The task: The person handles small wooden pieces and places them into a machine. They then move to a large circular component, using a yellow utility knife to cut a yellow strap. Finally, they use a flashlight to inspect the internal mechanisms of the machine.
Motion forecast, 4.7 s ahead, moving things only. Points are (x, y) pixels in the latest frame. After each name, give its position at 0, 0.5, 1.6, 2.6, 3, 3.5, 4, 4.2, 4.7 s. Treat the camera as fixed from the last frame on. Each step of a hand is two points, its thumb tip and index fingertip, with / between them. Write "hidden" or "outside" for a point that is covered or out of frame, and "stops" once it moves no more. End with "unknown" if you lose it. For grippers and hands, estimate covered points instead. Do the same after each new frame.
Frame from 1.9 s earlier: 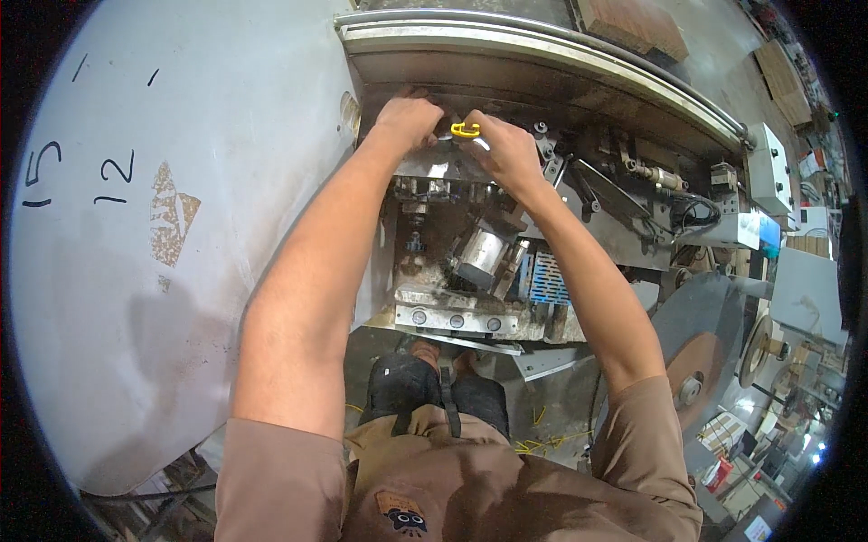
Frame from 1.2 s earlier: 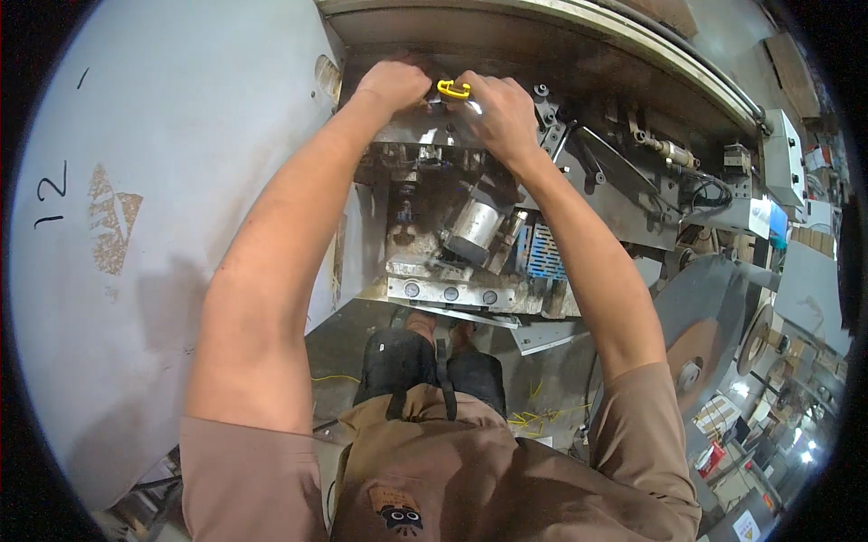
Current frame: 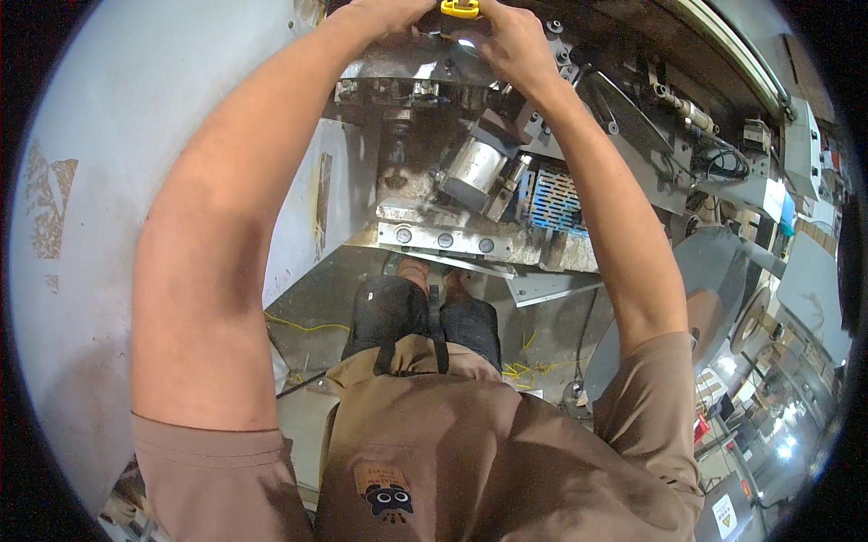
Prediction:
left hand: (414, 26)/(414, 25) (408, 31)/(408, 22) (401, 31)/(383, 21) (413, 18)/(396, 18) (401, 22)/(386, 18) (409, 26)/(389, 18) (404, 28)/(387, 16) (409, 29)/(384, 14) (414, 39)/(390, 18)

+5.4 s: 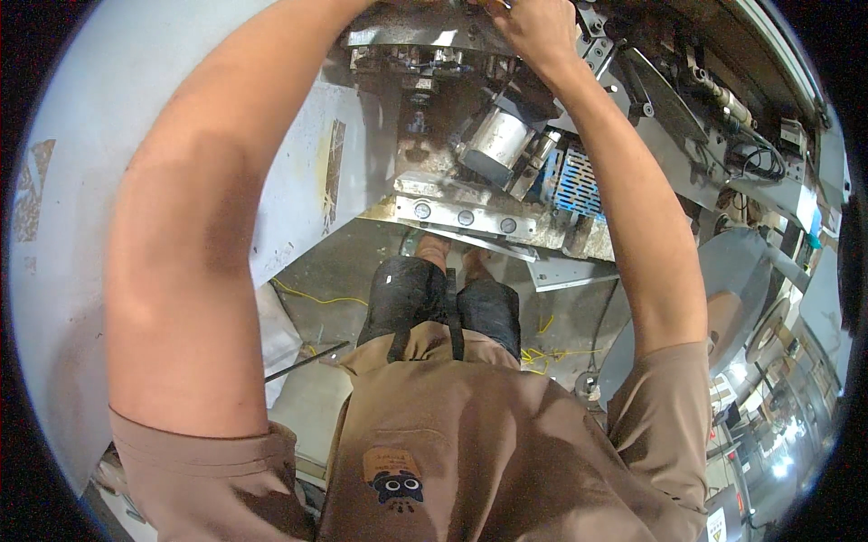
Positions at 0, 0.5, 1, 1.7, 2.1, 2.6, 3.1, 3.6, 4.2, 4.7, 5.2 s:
yellow and black utility knife: hidden hidden hidden (554, 101) (550, 18) outside outside outside outside (499, 13) outside
left hand: outside outside outside (470, 155)/(468, 148) (416, 172)/(406, 149) (441, 50)/(400, 21) (469, 60)/(468, 38) (445, 38)/(433, 10) (435, 73)/(410, 44) (441, 101)/(448, 103) (414, 81)/(387, 55)
right hand: outside outside outside (541, 122)/(564, 82) (537, 33)/(568, 13) outside outside outside outside (503, 7)/outside outside

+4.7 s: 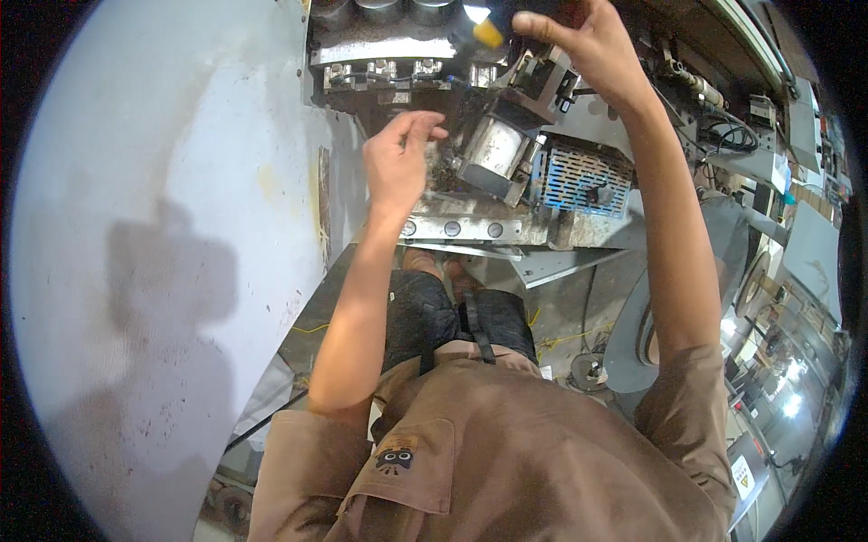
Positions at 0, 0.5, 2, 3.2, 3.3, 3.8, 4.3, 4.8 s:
yellow and black utility knife: (499, 22) (481, 6) (500, 4) hidden hidden outside (511, 66) (552, 148)
left hand: (433, 115)/(436, 116) (403, 96)/(369, 69) (384, 69)/(369, 43) outside outside (394, 5)/outside (394, 6)/outside (483, 194)/(463, 161)
right hand: (507, 16)/outside (477, 5)/outside outside (472, 3)/outside (474, 1)/outside (473, 1)/outside (475, 0)/outside (544, 170)/(563, 139)

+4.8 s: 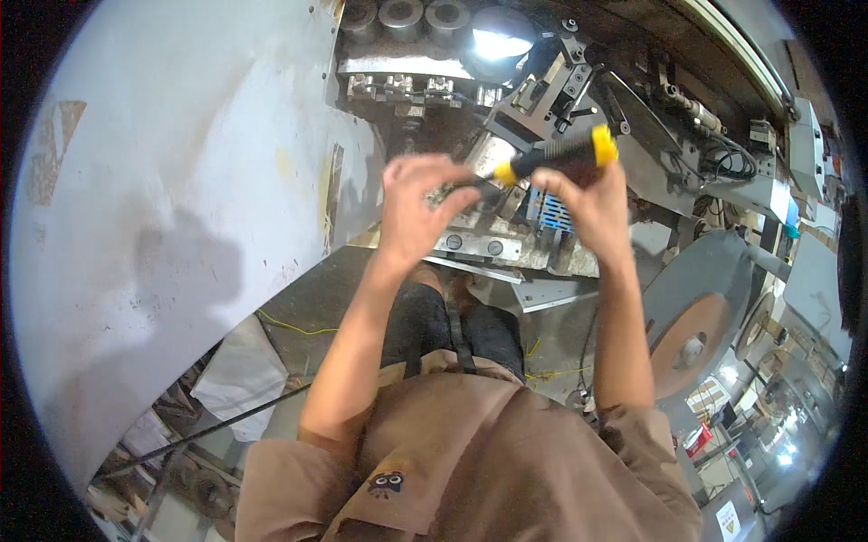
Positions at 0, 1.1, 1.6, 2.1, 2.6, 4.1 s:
yellow and black utility knife: (540, 160) (586, 306) (576, 289) (565, 286) (566, 286) (579, 247)
left hand: (476, 199)/(460, 169) (391, 142)/(406, 142) (396, 140)/(405, 146) (394, 141)/(417, 150) (396, 139)/(420, 149) (359, 267)/(363, 267)
right hand: (529, 177)/(550, 152) (598, 310)/(601, 303) (590, 294)/(590, 294) (580, 291)/(582, 290) (580, 290)/(581, 287) (572, 263)/(561, 263)

